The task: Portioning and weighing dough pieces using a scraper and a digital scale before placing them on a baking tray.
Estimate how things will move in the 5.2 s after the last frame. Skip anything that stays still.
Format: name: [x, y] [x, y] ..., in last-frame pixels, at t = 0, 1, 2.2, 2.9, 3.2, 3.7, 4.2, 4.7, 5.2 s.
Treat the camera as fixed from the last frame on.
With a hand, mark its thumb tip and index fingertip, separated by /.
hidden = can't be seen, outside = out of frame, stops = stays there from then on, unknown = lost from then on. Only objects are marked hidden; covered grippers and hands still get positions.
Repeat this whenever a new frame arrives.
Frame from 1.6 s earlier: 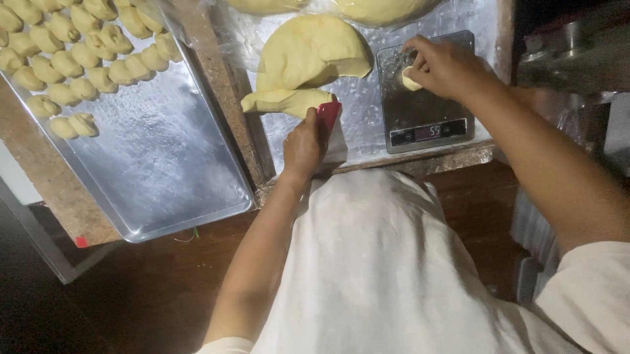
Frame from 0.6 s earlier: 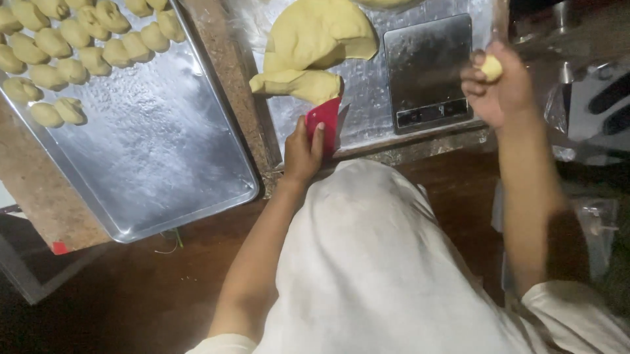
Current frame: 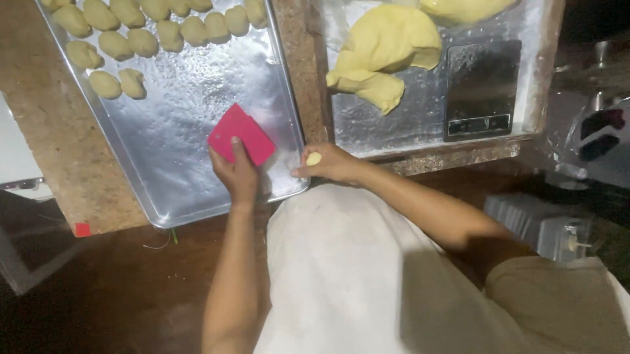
pink plastic dough scraper: [241, 138] [233, 146] [471, 117] [437, 113] [427, 109] stops
small yellow dough ball: [313, 158] [168, 78] stops
digital kitchen scale: [482, 88] [482, 88] [490, 86] [533, 110] [496, 119] [471, 134] [491, 119] [496, 79] [491, 86]
tiny yellow dough scrap: hidden hidden hidden [594, 53] [540, 66] outside [610, 52] [487, 70] [479, 93]
left hand: [238, 137]/[224, 132] [200, 142]/[194, 141] [509, 109]/[503, 108] [469, 111]/[489, 79] [586, 96]/[597, 64] outside [616, 53]/[608, 48] [490, 75]/[487, 65] [479, 92]/[476, 91]
right hand: [293, 175]/[299, 166] [142, 102]/[130, 52] [529, 80]/[522, 90] [579, 90]/[562, 92] [537, 120]/[523, 122] [519, 132]/[503, 136] [505, 91]/[488, 102] [548, 65]/[540, 72] [552, 70]/[543, 75]

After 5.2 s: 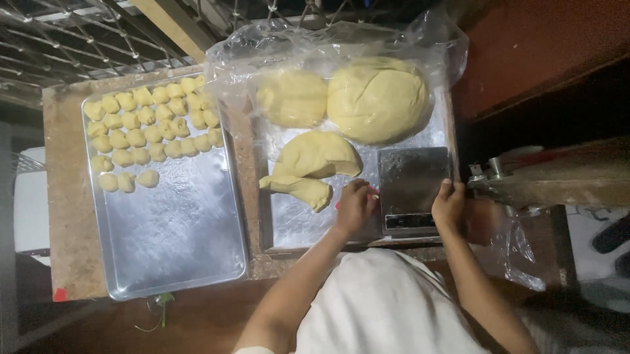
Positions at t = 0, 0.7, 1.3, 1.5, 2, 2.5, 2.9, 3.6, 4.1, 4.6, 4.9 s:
tiny yellow dough scrap: [375, 197] [362, 210] [351, 222] [347, 228] [371, 241] hidden hidden hidden outside outside outside
left hand: [374, 196]/[373, 195] [365, 218]/[362, 215] [351, 222]/[351, 220] [353, 229]/[351, 224] [371, 254]/[367, 236] [342, 285]/[340, 267] [306, 312]/[306, 294] outside outside outside outside
right hand: [449, 180]/[451, 184] [453, 189]/[452, 191] [425, 193]/[440, 176] [368, 216]/[367, 200] [374, 232]/[373, 223] [373, 230]/[370, 236] [341, 271]/[339, 259] outside outside outside outside

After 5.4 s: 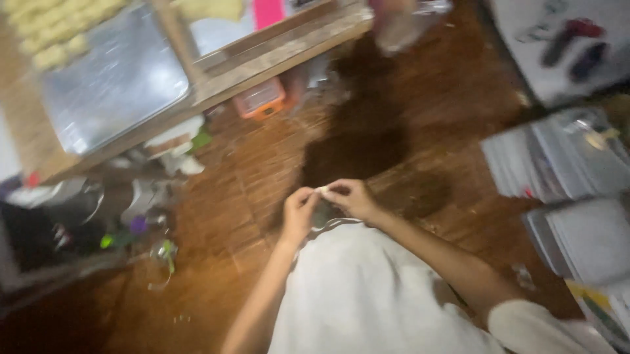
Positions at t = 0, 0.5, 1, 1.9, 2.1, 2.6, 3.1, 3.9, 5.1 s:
tiny yellow dough scrap: [322, 190] [326, 172] [307, 139] [241, 45] [234, 20] outside outside outside outside
left hand: [319, 194]/[321, 196] [327, 176]/[330, 170] [304, 135]/[304, 133] [234, 37]/[241, 38] [231, 12]/[237, 16] outside outside outside outside
right hand: [324, 196]/[324, 189] [327, 177]/[322, 172] [312, 144]/[313, 134] [247, 48]/[247, 52] [243, 26]/[244, 27] outside outside outside outside

